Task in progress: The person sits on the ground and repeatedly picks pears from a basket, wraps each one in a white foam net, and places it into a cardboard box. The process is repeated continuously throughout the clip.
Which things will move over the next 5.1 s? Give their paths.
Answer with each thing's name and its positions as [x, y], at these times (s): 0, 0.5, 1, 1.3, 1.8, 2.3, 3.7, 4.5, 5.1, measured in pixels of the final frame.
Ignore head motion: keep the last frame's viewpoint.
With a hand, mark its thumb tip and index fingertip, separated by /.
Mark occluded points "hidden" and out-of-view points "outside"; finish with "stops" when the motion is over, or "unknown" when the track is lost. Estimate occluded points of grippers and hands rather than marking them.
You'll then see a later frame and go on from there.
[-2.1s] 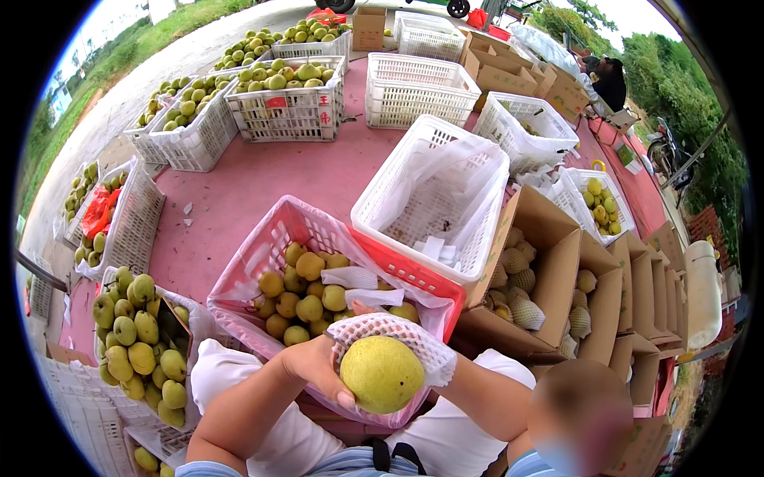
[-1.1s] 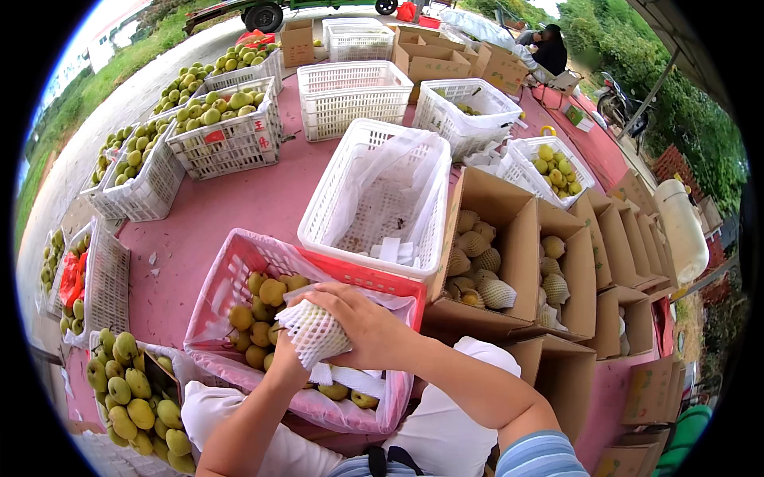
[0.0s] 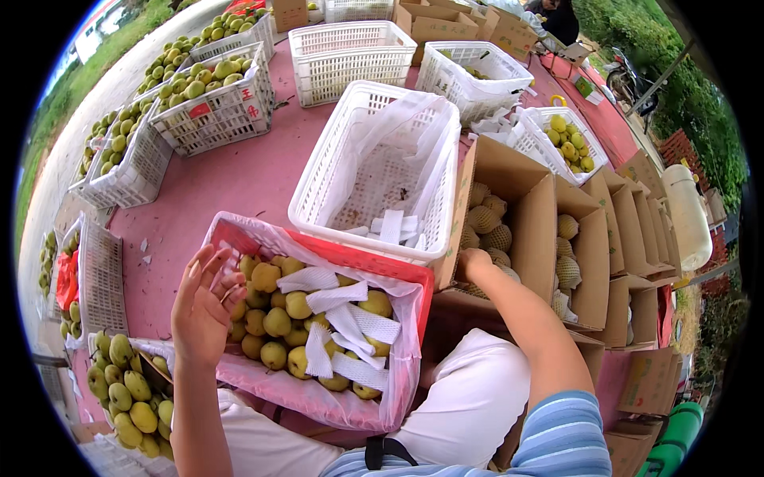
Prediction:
white foam net: [375, 326] [313, 309] [266, 329] [283, 344] [319, 348] [335, 356] [151, 300] [48, 353] [101, 329]
left hand: [191, 268]/[210, 246] [136, 276]/[144, 270] [280, 312]/[289, 295] [252, 312]/[267, 309] [301, 348]/[302, 341] [328, 390]/[336, 386] [229, 284]/[241, 291] [104, 292]/[113, 280] [150, 287]/[164, 264]
right hand: [456, 270]/[459, 265] [356, 285]/[352, 274] [324, 302]/[320, 282] [288, 331]/[288, 291] [314, 323]/[312, 297] [323, 338]/[315, 318] [223, 316]/[213, 303] [285, 287]/[266, 264] [315, 238]/[274, 276]

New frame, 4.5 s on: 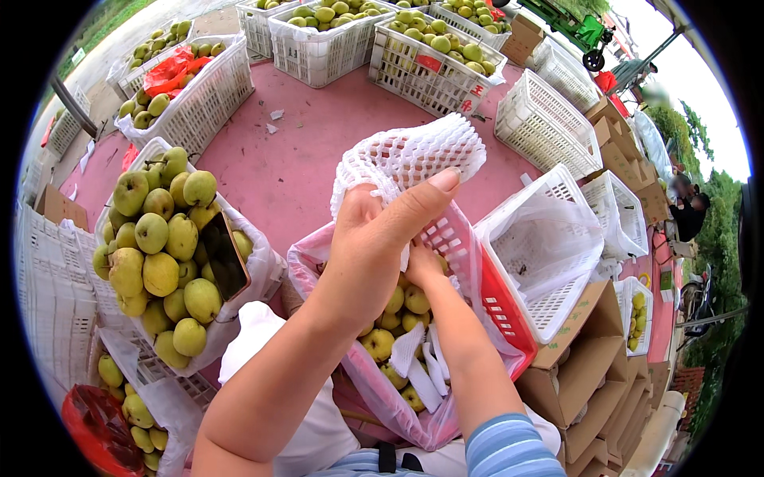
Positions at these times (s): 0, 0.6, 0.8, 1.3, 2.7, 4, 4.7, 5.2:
yellow pear: hidden [508, 289] [531, 307] [527, 324] [517, 356] [500, 355] [502, 385] [499, 319]
white foam net: [408, 161] [441, 209] [456, 241] [489, 306] [525, 306] [528, 326] [525, 363] [503, 317]
left hand: [434, 175]/[453, 177] [461, 222]/[473, 210] [481, 253]/[488, 244] [498, 276]/[523, 295] [494, 396]/[537, 331] [489, 368]/[529, 322] [510, 400]/[532, 349] [510, 307]/[518, 299]
right hand: [405, 269]/[404, 238] [537, 281]/[496, 285] [562, 301]/[523, 302] [504, 358]/[550, 300] [525, 401]/[558, 379] [568, 339]/[557, 329] [547, 340]/[525, 334] [566, 406]/[599, 372]

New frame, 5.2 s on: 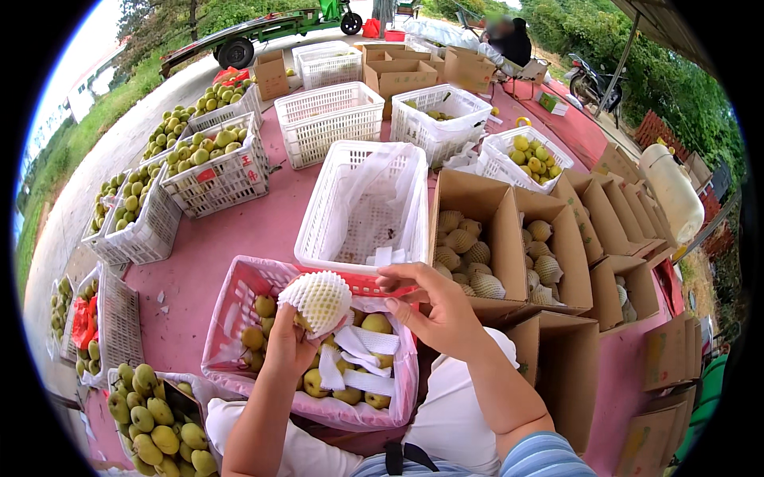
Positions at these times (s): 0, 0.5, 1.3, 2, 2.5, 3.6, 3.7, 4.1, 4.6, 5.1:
yellow pear: [315, 305] [442, 349] [525, 350] hidden hidden hidden hidden hidden hidden hidden
white foam net: [316, 302] [443, 342] [525, 350] hidden hidden hidden hidden hidden hidden hidden
white foam net: hidden hidden hidden [342, 341] [327, 358] [315, 338] [312, 338] [312, 347] [320, 343] [301, 341]
left hand: [288, 298]/[307, 284] [313, 343]/[360, 326] [262, 321]/[277, 323] [177, 300]/[185, 292] [181, 307]/[188, 299] [310, 344]/[309, 318] [309, 343]/[307, 318] [299, 338]/[286, 310] [340, 377]/[331, 367] [323, 366]/[318, 366]
right hand: [380, 324]/[373, 275] [448, 372]/[466, 322] [535, 358]/[531, 359] [360, 340]/[351, 335] [335, 352]/[336, 344] [319, 329]/[322, 319] [318, 331]/[323, 313] [321, 351]/[318, 333] [323, 341]/[327, 333] [306, 348]/[297, 328]

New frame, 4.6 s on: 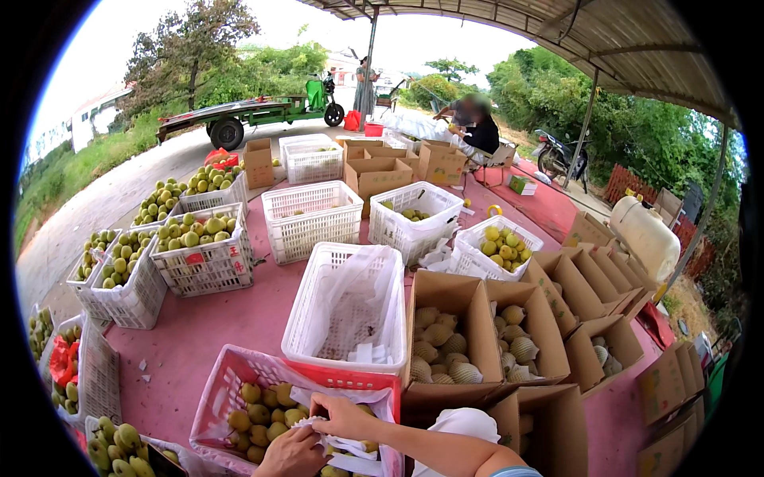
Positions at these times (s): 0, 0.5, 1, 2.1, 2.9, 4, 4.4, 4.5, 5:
yellow-green pear: hidden hidden hidden [310, 402] [306, 393] [316, 451] [332, 467] [308, 438] [325, 409]
white foam net: [310, 427] [288, 422] [205, 381] [194, 372] [216, 379] [315, 428] [335, 441] [322, 420] [325, 408]
pile of flat foam nets: [352, 456] [352, 456] [344, 445] stops
left hand: [330, 457]/[321, 449] [313, 447]/[308, 448] [228, 389]/[225, 377] [214, 379]/[214, 381] [240, 381]/[248, 407] [315, 476]/[328, 433] outside/[343, 452] [308, 460]/[317, 431] [307, 429]/[306, 403]
right hand: [314, 426]/[317, 419] [299, 431]/[290, 413] [320, 408]/[310, 388] [320, 417]/[317, 388] [317, 369]/[288, 402] [308, 400]/[295, 427] [310, 423]/[310, 451] [316, 409]/[317, 421] [335, 436]/[313, 398]

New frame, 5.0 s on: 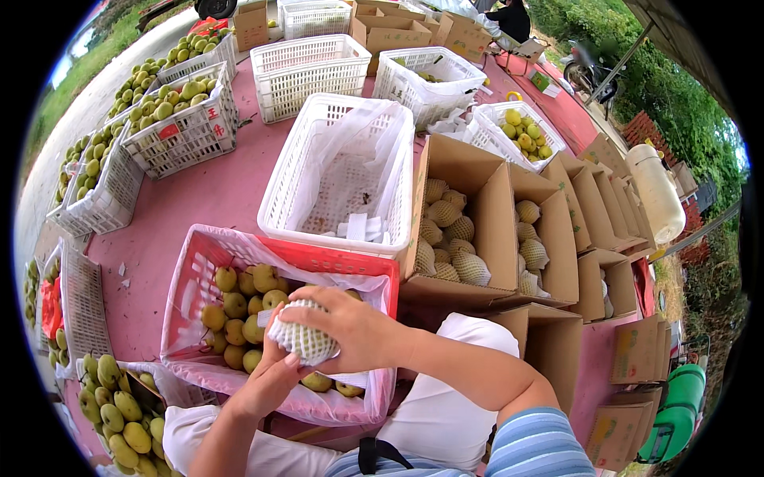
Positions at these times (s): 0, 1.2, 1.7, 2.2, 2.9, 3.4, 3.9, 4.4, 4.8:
yellow-green pear: [304, 333] hidden hidden hidden hidden hidden [454, 232] stops
white foam net: [303, 332] hidden hidden hidden hidden hidden [454, 232] stops
white foam net: hidden [284, 315] [308, 303] [315, 313] [300, 307] [283, 333] [212, 294] [80, 285] [78, 307]
left hand: [281, 348]/[283, 304] [248, 302]/[254, 282] [294, 309]/[295, 295] [299, 331]/[299, 311] [308, 335]/[306, 326] [304, 355]/[305, 344] [234, 315]/[232, 287] [84, 292]/[90, 295] [62, 314]/[69, 296]
right hand: [318, 352]/[290, 303] [299, 302]/[288, 287] [313, 301]/[312, 270] [318, 305]/[315, 303] [298, 308]/[304, 299] [274, 346]/[276, 330] [266, 338]/[252, 314] [286, 338]/[281, 329] [306, 337]/[302, 326]

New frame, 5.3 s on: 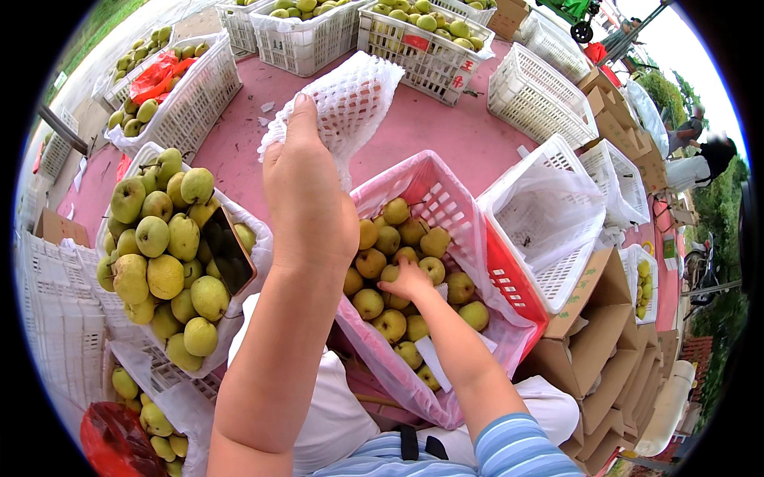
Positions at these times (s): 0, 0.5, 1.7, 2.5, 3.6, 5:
green pear: [393, 277] [461, 272] [554, 295] [520, 367] [542, 332] hidden
white foam net: [340, 110] [436, 163] [512, 252] [544, 356] [528, 327] hidden
left hand: [299, 97]/[333, 96] [427, 144]/[442, 173] [500, 311]/[510, 273] [507, 365]/[515, 323] [525, 311]/[535, 285] [446, 164]/[444, 158]
right hand: [381, 286]/[404, 259] [459, 285]/[464, 251] [556, 321]/[588, 284] [574, 317]/[537, 324] [522, 349]/[558, 306] [469, 339]/[470, 328]

